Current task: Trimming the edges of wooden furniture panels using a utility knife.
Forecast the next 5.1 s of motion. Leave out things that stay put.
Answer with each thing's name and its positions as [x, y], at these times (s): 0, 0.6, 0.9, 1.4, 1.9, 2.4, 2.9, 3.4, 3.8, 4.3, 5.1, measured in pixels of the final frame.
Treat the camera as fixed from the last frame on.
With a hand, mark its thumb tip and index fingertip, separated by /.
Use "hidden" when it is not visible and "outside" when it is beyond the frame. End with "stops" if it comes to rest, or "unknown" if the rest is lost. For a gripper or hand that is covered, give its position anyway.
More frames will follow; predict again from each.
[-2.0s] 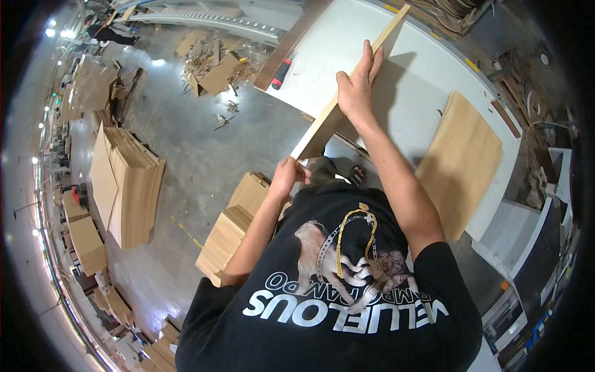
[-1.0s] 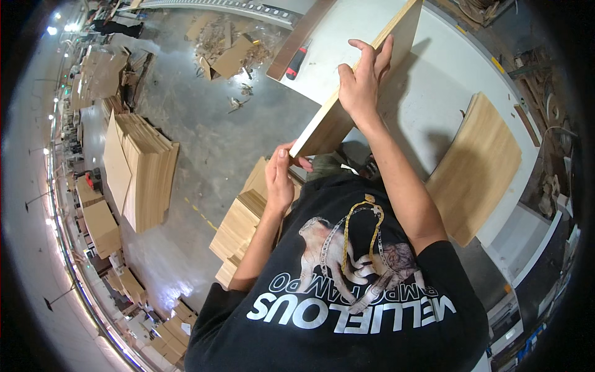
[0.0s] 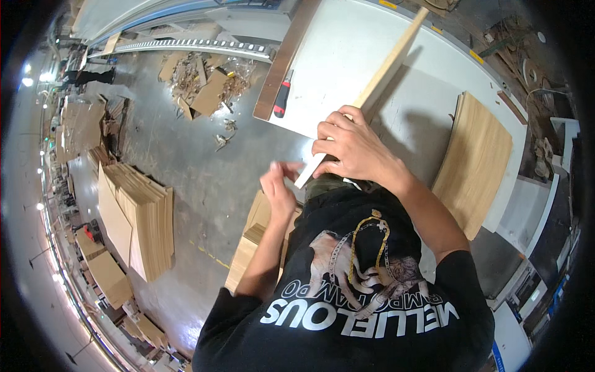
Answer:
red and black utility knife: [283, 97] [301, 110] [254, 146] [297, 203] [300, 205] [300, 204] [294, 200] [272, 198] [286, 194] [288, 203] [289, 195]
light oak wooden panel: [367, 100] [347, 99] [354, 112] [357, 125] [364, 128] [365, 129] [368, 131] [366, 128] [360, 125] [358, 126] [369, 116]
left hand: [275, 163]/[294, 167] [299, 115]/[290, 109] [265, 147]/[262, 140] [300, 209]/[285, 188] [303, 210]/[288, 189] [301, 211]/[290, 190] [296, 206]/[284, 186] [280, 193]/[273, 179] [285, 193]/[284, 169] [289, 197]/[290, 173] [279, 173]/[269, 162]
right hand: [318, 177]/[319, 155] [300, 170]/[303, 150] [306, 174]/[308, 154] [308, 178]/[309, 159] [310, 179]/[310, 160] [310, 177]/[312, 160] [306, 182]/[311, 161] [305, 182]/[310, 161] [305, 177]/[309, 158] [306, 176]/[309, 159] [307, 182]/[315, 159]

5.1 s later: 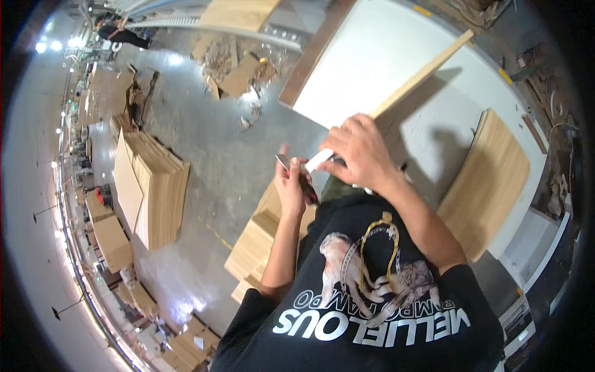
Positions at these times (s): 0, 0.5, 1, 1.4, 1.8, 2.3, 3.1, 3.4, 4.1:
red and black utility knife: [301, 181] [327, 140] [346, 151] [341, 153] [330, 146] [325, 145] [281, 96] [255, 54] [259, 82]
light oak wooden panel: [386, 107] [392, 106] [420, 144] [422, 138] [410, 134] [399, 123] [376, 180] stops
light oak wooden panel: [237, 12] [237, 12] [237, 12] [237, 12] [237, 12] [237, 12] [321, 8] [333, 34] [324, 33]
left hand: [294, 158]/[287, 147] [334, 140]/[333, 143] [354, 153]/[349, 154] [345, 159]/[340, 155] [338, 152]/[337, 151] [330, 151]/[324, 150] [285, 98]/[280, 99] [263, 52]/[257, 53] [277, 68]/[275, 79]
right hand: [319, 168]/[331, 148] [363, 114]/[393, 79] [398, 152]/[423, 134] [443, 169]/[454, 161] [444, 166]/[444, 165] [428, 145]/[440, 140] [368, 62]/[365, 69] [400, 113]/[400, 121] [433, 139]/[422, 142]

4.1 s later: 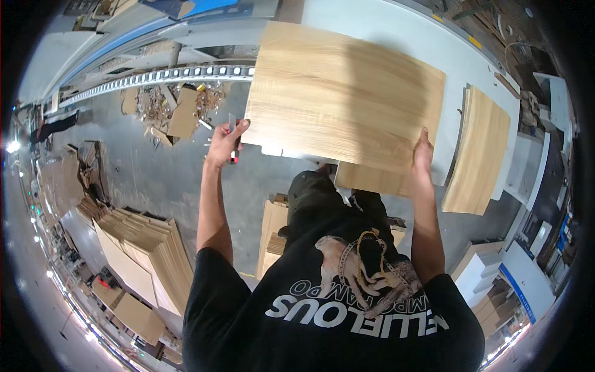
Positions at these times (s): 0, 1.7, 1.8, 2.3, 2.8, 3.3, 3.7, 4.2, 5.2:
red and black utility knife: [234, 144] [264, 161] [267, 167] [287, 178] [288, 158] [276, 153] [267, 147] [285, 142] [420, 184]
light oak wooden panel: [344, 100] [421, 152] [424, 157] [417, 159] [386, 163] [376, 173] [378, 180] [391, 181] [486, 222]
left hand: [248, 121]/[249, 132] [298, 159]/[292, 153] [305, 165]/[297, 158] [327, 177]/[316, 179] [328, 157]/[318, 162] [308, 139]/[302, 152] [300, 130]/[298, 145] [318, 125]/[310, 147] [442, 180]/[430, 167]
right hand: [424, 130]/[412, 133] [477, 187]/[470, 168] [478, 190]/[472, 170] [473, 173]/[462, 160] [444, 159]/[427, 157] [447, 168]/[434, 167] [460, 178]/[447, 179] [473, 189]/[463, 189] [465, 229]/[452, 226]

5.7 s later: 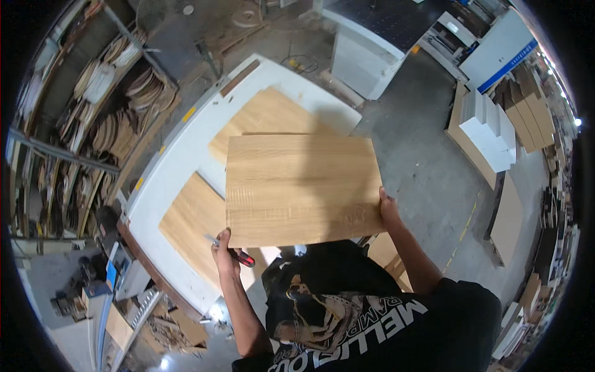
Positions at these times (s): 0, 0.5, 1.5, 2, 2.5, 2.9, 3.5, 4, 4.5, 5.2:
red and black utility knife: [234, 254] [270, 200] [384, 127] [352, 183] [345, 225] [303, 261] [256, 308] [210, 311] [138, 315] [191, 332]
light oak wooden panel: [304, 191] [349, 145] [401, 59] [395, 40] [391, 35] stops
light oak wooden panel: [118, 327] [118, 327] [118, 327] [118, 327] [118, 327] [118, 327] [118, 327] [118, 327] [107, 303] [122, 292]
left hand: [226, 228]/[231, 232] [265, 175]/[271, 166] [394, 125]/[392, 126] [349, 170]/[345, 172] [333, 210]/[331, 210] [310, 252]/[314, 253] [255, 296]/[262, 301] [208, 304]/[216, 308] [138, 310]/[142, 313] [190, 323]/[196, 329]
right hand: [381, 187]/[376, 194] [422, 190]/[408, 194] [432, 94]/[422, 96] [418, 65]/[414, 67] [384, 95]/[381, 95] [329, 149]/[326, 144] [250, 244]/[247, 239] [195, 258]/[196, 253] [159, 244]/[166, 243] [234, 225]/[249, 236]

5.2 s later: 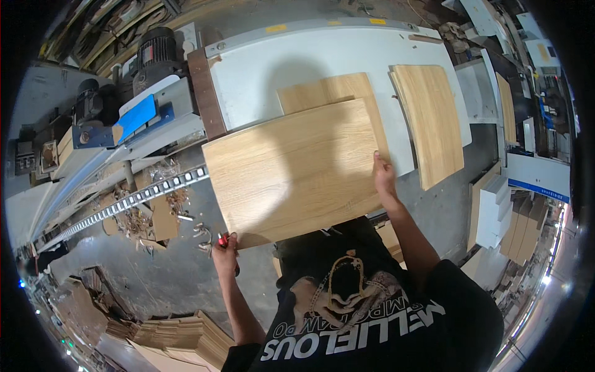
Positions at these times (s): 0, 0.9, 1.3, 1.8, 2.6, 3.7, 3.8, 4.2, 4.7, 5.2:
red and black utility knife: [226, 245] [269, 199] [254, 211] [418, 283] [426, 256] [424, 256] [424, 256] [379, 186] [355, 213] [318, 188]
light oak wooden panel: [297, 175] [421, 159] [440, 172] [498, 226] [485, 236] [489, 237] [489, 238] [494, 248] [491, 228] [393, 135]
left hand: [232, 232]/[234, 242] [256, 176]/[259, 179] [241, 188]/[243, 182] [450, 272]/[424, 235] [427, 269]/[426, 236] [427, 269]/[420, 239] [427, 267]/[420, 237] [389, 206]/[368, 174] [387, 210]/[375, 198] [336, 179]/[330, 176]
right hand: [376, 151]/[375, 169] [451, 153]/[445, 157] [467, 168]/[462, 164] [484, 192]/[492, 181] [476, 203]/[492, 188] [475, 208]/[491, 190] [475, 208]/[491, 190] [475, 218]/[490, 201] [484, 197]/[513, 174] [435, 106]/[433, 95]

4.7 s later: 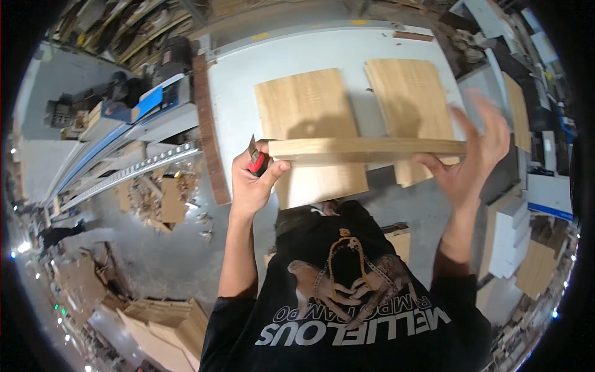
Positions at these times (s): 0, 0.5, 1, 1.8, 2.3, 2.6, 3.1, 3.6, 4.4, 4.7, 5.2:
red and black utility knife: [257, 160] [269, 162] [319, 229] [397, 212] [395, 210] [378, 213] [359, 213] [346, 216] [285, 223] [268, 225] [269, 223]
light oak wooden panel: [367, 150] [330, 101] [314, 178] [343, 180] [349, 177] [349, 172] [344, 172] [339, 172] [317, 175] stops
left hand: [291, 163]/[285, 153] [285, 154]/[282, 152] [317, 217]/[320, 218] [400, 212]/[387, 211] [398, 211]/[385, 210] [383, 213]/[369, 212] [364, 215]/[352, 213] [349, 218]/[338, 217] [289, 224]/[283, 223] [275, 226]/[269, 224] [272, 226]/[267, 224]
right hand: [421, 153]/[465, 121] [391, 83]/[397, 78] [296, 139]/[293, 118] [300, 144]/[287, 126] stops

